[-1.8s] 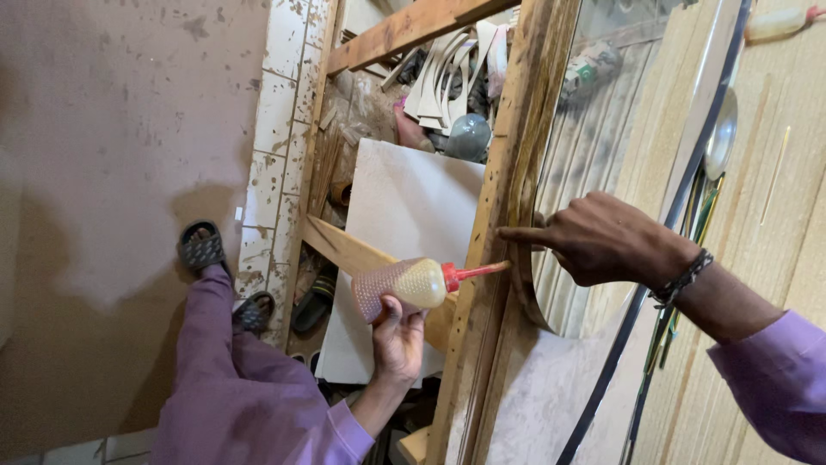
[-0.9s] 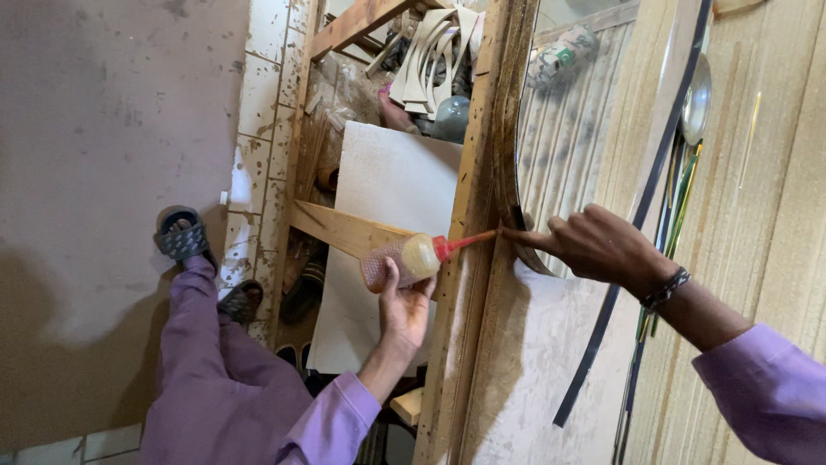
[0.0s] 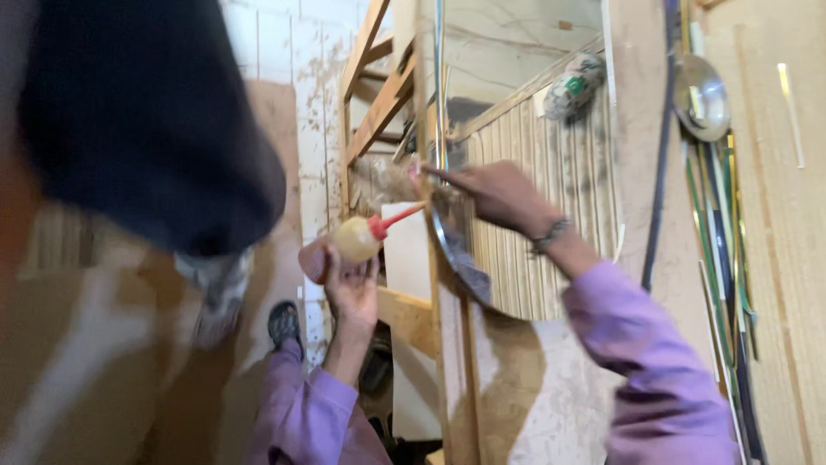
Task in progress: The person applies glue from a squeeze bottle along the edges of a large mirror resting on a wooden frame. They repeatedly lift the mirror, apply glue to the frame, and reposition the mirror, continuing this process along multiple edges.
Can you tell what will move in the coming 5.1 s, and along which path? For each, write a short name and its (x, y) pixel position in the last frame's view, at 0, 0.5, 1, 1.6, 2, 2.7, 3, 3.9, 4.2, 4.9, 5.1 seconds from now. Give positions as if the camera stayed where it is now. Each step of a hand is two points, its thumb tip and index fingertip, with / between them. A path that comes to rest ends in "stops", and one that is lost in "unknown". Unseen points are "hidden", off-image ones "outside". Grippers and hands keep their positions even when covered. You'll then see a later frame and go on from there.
amber glue bottle with red nozzle: (343, 247) (314, 224) (312, 217) (311, 251) (305, 266) (297, 264) (303, 253) (345, 242) (364, 244) (539, 326) (588, 364)
large arch-shaped mirror: (529, 142) (529, 142) (529, 142) (529, 142) (539, 112) (524, 120) (512, 112) (491, 117) stops
left hand: (330, 253)/(339, 240) (287, 225)/(306, 223) (285, 217)/(315, 212) (287, 246)/(320, 238) (279, 267)/(312, 255) (269, 265)/(305, 249) (277, 254)/(314, 245) (318, 236)/(353, 233) (337, 236)/(372, 235) (481, 305)/(486, 336) (415, 241)/(419, 249)
right hand: (469, 190)/(426, 164) (441, 211)/(411, 202) (443, 156)/(407, 145) (446, 225)/(423, 217) (433, 235)/(414, 184) (440, 190)/(418, 155) (429, 167)/(406, 133) (445, 223)/(419, 222) (469, 253)/(443, 251) (522, 333)/(576, 328) (565, 349)/(618, 373)

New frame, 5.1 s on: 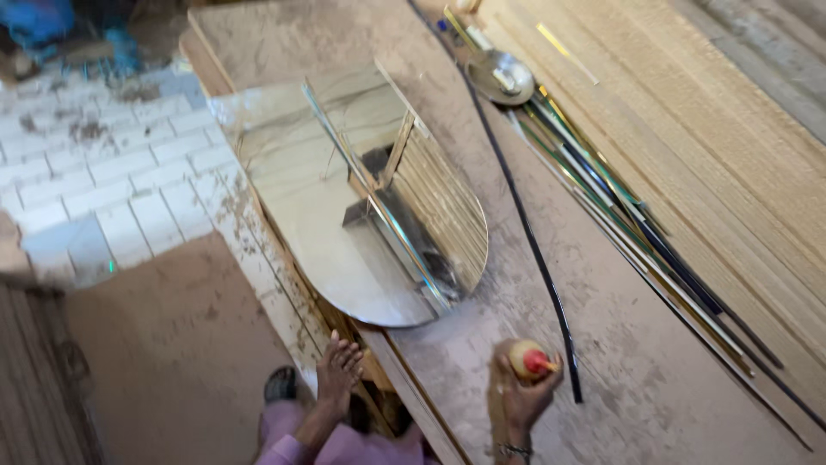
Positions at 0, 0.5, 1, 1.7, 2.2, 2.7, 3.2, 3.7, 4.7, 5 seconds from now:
amber glue bottle with red nozzle: (527, 360) (555, 336) (555, 336) (555, 336) (555, 336) (555, 336) (555, 336) (555, 336) (294, 337) (182, 321)
large arch-shaped mirror: (361, 200) (380, 194) (330, 220) (335, 214) (359, 197) (387, 222) (378, 203) (397, 204) (351, 214) (351, 214)
left hand: (334, 341)/(348, 342) (385, 301)/(388, 301) (189, 235)/(195, 236) (183, 179)/(190, 182) (225, 200)/(231, 183) (247, 255)/(241, 235) (206, 226)/(218, 249) (243, 218)/(254, 220) (260, 349)/(198, 319) (123, 314)/(77, 294)
right hand: (502, 359)/(555, 354) (487, 360)/(513, 358) (409, 317)/(401, 309) (372, 298)/(370, 292) (390, 308)/(390, 305) (496, 256)/(512, 254) (480, 258)/(496, 258) (525, 333)/(550, 328) (261, 339)/(262, 286) (198, 292)/(210, 266)

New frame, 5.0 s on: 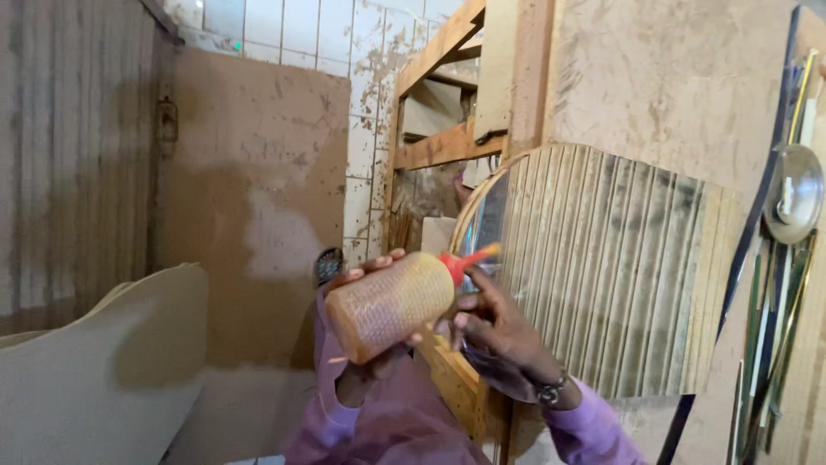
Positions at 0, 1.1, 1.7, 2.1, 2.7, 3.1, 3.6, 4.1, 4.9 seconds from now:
amber glue bottle with red nozzle: (394, 304) (408, 201) (391, 227) (376, 250) (368, 302) (377, 323) (377, 331) (378, 306) (372, 316)
left hand: (408, 350)/(356, 271) (399, 188)/(386, 155) (376, 224)/(362, 187) (357, 257)/(363, 219) (348, 323)/(344, 292) (357, 340)/(365, 321) (356, 345)/(373, 326) (358, 321)/(380, 302) (352, 322)/(373, 312)
right hand: (455, 327)/(450, 265) (494, 214)/(509, 160) (513, 227)/(502, 175) (505, 234)/(484, 185) (504, 290)/(446, 260) (502, 309)/(441, 301) (481, 369)/(445, 340) (494, 239)/(463, 213) (483, 249)/(449, 220)

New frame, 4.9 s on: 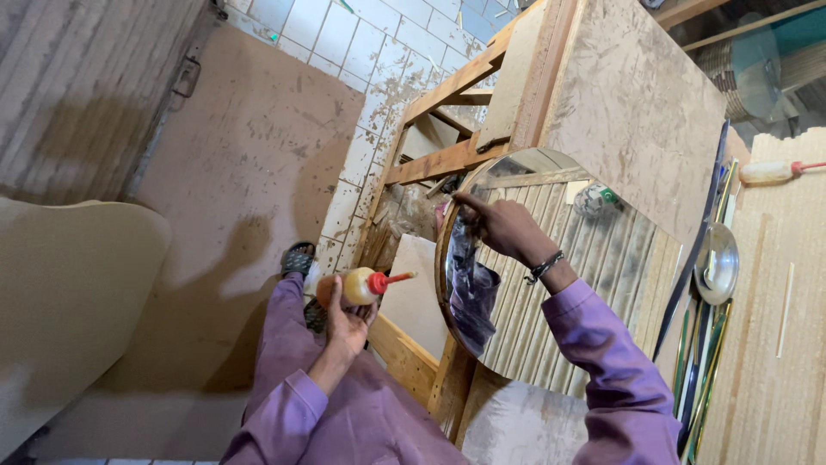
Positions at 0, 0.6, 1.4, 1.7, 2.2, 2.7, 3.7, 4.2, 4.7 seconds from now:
amber glue bottle with red nozzle: (351, 288) (327, 280) (321, 265) (326, 259) (383, 270) (415, 278) (358, 210) (408, 148) (421, 151)
left hand: (336, 281)/(353, 283) (308, 277)/(329, 275) (298, 264)/(323, 261) (303, 256)/(327, 255) (366, 260)/(383, 263) (399, 265)/(413, 269) (343, 209)/(360, 201) (415, 160)/(401, 136) (426, 160)/(413, 137)
right hand: (481, 225)/(457, 193) (494, 201)/(461, 178) (467, 254)/(440, 241) (477, 221)/(448, 206) (498, 157)/(536, 118) (487, 157)/(509, 118) (526, 182)/(514, 136) (465, 289)/(447, 267) (500, 194)/(514, 156)

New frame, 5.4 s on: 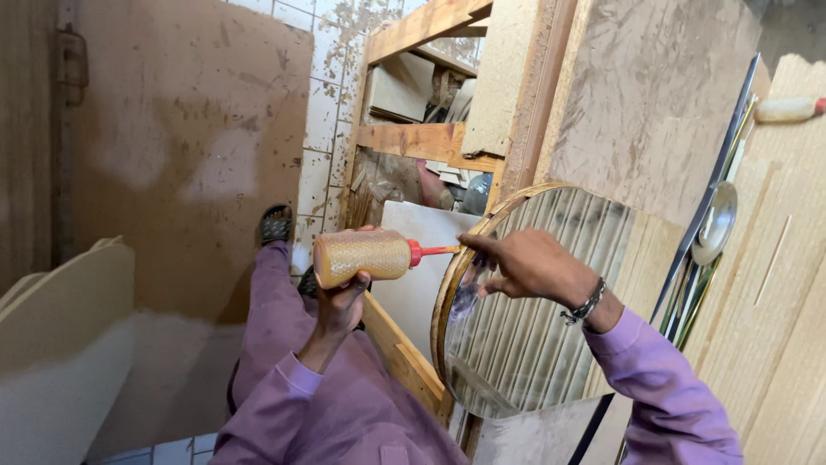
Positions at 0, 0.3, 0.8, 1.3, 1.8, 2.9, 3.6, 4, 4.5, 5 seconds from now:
amber glue bottle with red nozzle: (364, 257) (354, 271) (359, 290) (366, 308) (351, 321) (326, 287) (325, 283) (320, 271) (345, 273) (460, 352)
left hand: (368, 272)/(351, 230) (348, 294)/(338, 257) (348, 326)/(346, 296) (351, 347)/(363, 322) (333, 361)/(356, 335) (312, 323)/(333, 301) (312, 316)/(331, 300) (304, 305)/(328, 288) (329, 312)/(361, 295) (482, 389)/(491, 386)
right hand: (481, 293)/(458, 231) (489, 293)/(462, 232) (489, 320)/(441, 276) (487, 347)/(434, 310) (478, 387)/(434, 361) (479, 309)/(444, 288) (464, 323)/(431, 330) (446, 294)/(418, 295) (467, 323)/(427, 320) (492, 429)/(554, 397)

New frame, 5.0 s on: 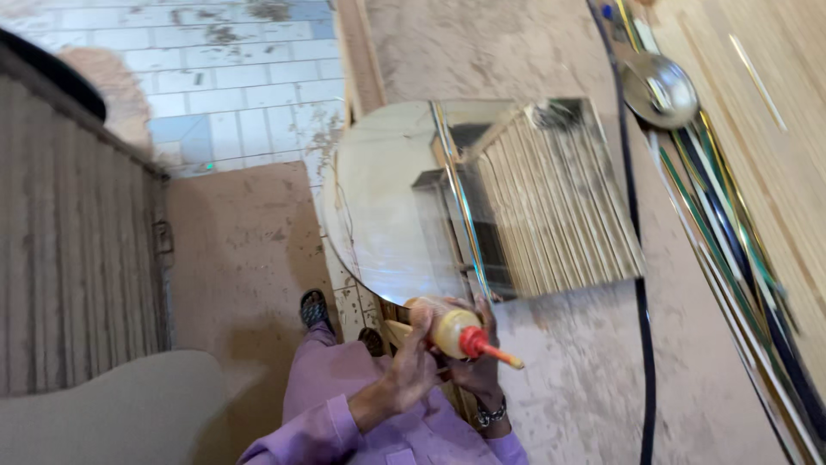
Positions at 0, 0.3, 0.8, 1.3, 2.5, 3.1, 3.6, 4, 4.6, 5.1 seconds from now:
amber glue bottle with red nozzle: (447, 327) (572, 349) (670, 356) (670, 356) (670, 356) (666, 379) (594, 259) (399, 158) (341, 107) (352, 96)
large arch-shaped mirror: (484, 203) (484, 203) (472, 170) (487, 146) (517, 147) (527, 191) (531, 205) (519, 167) stops
left hand: (421, 321)/(452, 327) (391, 292)/(398, 291) (359, 247)/(367, 249) (349, 97)/(352, 104) (425, 121)/(404, 108) (477, 218)/(444, 212) (475, 222)/(446, 216) (412, 138)/(362, 106) (341, 91)/(318, 88) (337, 76)/(333, 81)
right hand: (434, 347)/(480, 296) (556, 339)/(616, 339) (597, 364)/(619, 371) (535, 327)/(550, 332) (540, 342)/(571, 356) (657, 361)/(705, 381) (592, 265)/(647, 234) (427, 125)/(418, 132) (420, 81)/(422, 55) (424, 80)/(416, 68)

